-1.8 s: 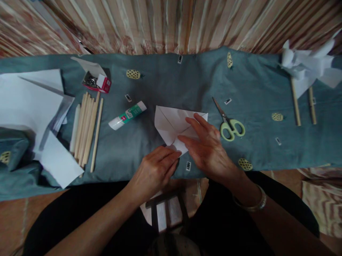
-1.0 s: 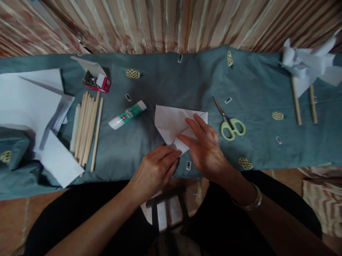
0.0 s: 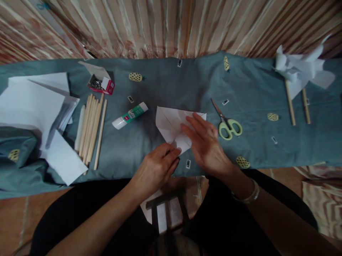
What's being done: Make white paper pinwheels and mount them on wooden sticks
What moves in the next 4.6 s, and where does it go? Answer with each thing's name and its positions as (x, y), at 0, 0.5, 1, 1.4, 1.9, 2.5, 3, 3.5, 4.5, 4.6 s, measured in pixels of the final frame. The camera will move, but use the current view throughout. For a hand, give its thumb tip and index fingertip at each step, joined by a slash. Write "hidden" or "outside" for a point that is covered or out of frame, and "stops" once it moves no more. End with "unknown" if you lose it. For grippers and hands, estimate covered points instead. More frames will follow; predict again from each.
left hand: (178, 160)/(183, 153) (164, 144)/(171, 141) (181, 155)/(187, 147) (187, 158)/(188, 153) (183, 160)/(185, 157) (182, 163)/(187, 153) (182, 161)/(185, 152) stops
right hand: (193, 140)/(180, 128) (203, 124)/(198, 114) (206, 132)/(203, 124) (209, 134)/(202, 129) (200, 152)/(195, 149) (189, 143)/(188, 143) (189, 142)/(189, 142) (189, 143)/(188, 143) (190, 144)/(181, 139) (189, 145)/(180, 138)

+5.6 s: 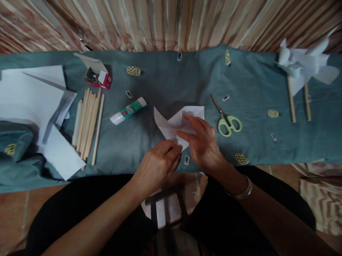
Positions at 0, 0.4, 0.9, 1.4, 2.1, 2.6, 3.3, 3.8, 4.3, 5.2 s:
white paper pinwheel: (177, 127) (177, 127) (181, 128) (181, 131) (182, 135) (182, 135) (177, 133) stops
left hand: (179, 155)/(183, 149) (178, 155)/(183, 150) (177, 154)/(182, 149) (162, 144)/(169, 141) (185, 162)/(184, 153) (181, 160)/(180, 157) (181, 162)/(181, 160) (183, 164)/(190, 158) (182, 162)/(189, 155) (182, 161)/(189, 154)
right hand: (187, 139)/(175, 135) (187, 137)/(175, 137) (197, 115)/(190, 101) (201, 118)/(196, 110) (214, 136)/(208, 130) (212, 145)/(199, 143) (189, 141)/(185, 142) (188, 140)/(186, 143) (189, 143)/(184, 144) (188, 143)/(178, 141)

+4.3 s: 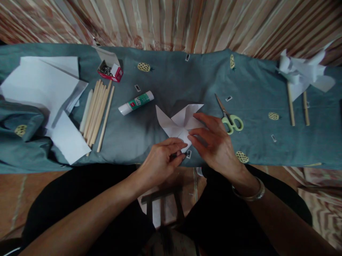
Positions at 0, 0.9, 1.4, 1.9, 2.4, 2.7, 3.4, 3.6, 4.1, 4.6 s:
left hand: (185, 154)/(192, 147) (185, 153)/(191, 147) (185, 153)/(191, 146) (185, 153)/(192, 147) (185, 154)/(192, 147) (185, 153)/(191, 146) (184, 153)/(190, 146) (183, 152)/(192, 147) (175, 138)/(184, 134) (177, 132)/(180, 128)
right hand: (193, 136)/(187, 137) (192, 137)/(181, 134) (191, 136)/(182, 135) (190, 137)/(179, 134) (189, 136)/(181, 134) (190, 137)/(176, 132) (190, 138)/(175, 130) (190, 138)/(176, 131) (191, 136)/(179, 130) (193, 137)/(180, 129)

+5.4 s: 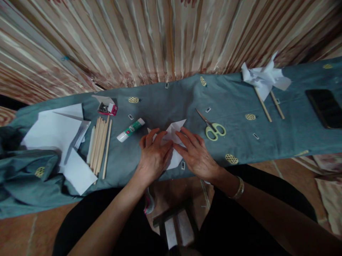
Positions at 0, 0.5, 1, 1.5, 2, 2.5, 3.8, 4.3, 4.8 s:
left hand: (170, 147)/(172, 144) (170, 148)/(173, 144) (168, 147)/(169, 135) (156, 146)/(143, 126) (163, 150)/(146, 134) (168, 150)/(158, 133) (181, 147)/(174, 138) (180, 147)/(175, 141) (179, 148)/(174, 141)
right hand: (184, 151)/(172, 145) (183, 151)/(171, 145) (183, 148)/(170, 147) (178, 159)/(171, 147) (183, 156)/(172, 147) (184, 151)/(174, 147) (179, 178)/(174, 141) (185, 173)/(176, 145) (183, 173)/(174, 147)

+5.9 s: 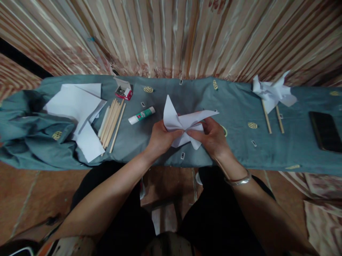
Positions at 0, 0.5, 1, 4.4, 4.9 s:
white paper pinwheel: (185, 129) (185, 129) (185, 131) (132, 92) (131, 92)
left hand: (186, 131)/(181, 119) (186, 131)/(183, 121) (187, 133)/(183, 121) (132, 93)/(129, 90) (131, 93)/(130, 89)
right hand: (186, 131)/(191, 119) (186, 130)/(189, 123) (185, 133)/(186, 124) unknown

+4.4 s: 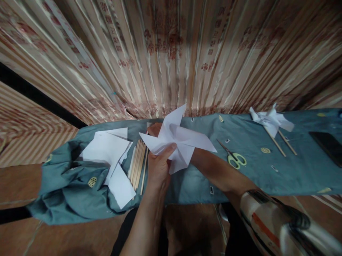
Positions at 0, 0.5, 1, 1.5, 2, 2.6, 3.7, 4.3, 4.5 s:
white paper pinwheel: (175, 142) (175, 142) (173, 145) (187, 145) (193, 148) (190, 145) (215, 156) stops
left hand: (179, 144)/(171, 139) (178, 144)/(171, 138) (176, 146)/(165, 135) (189, 147)/(181, 142) (196, 150)/(188, 145) (194, 148)/(185, 143) (222, 159)/(211, 148) stops

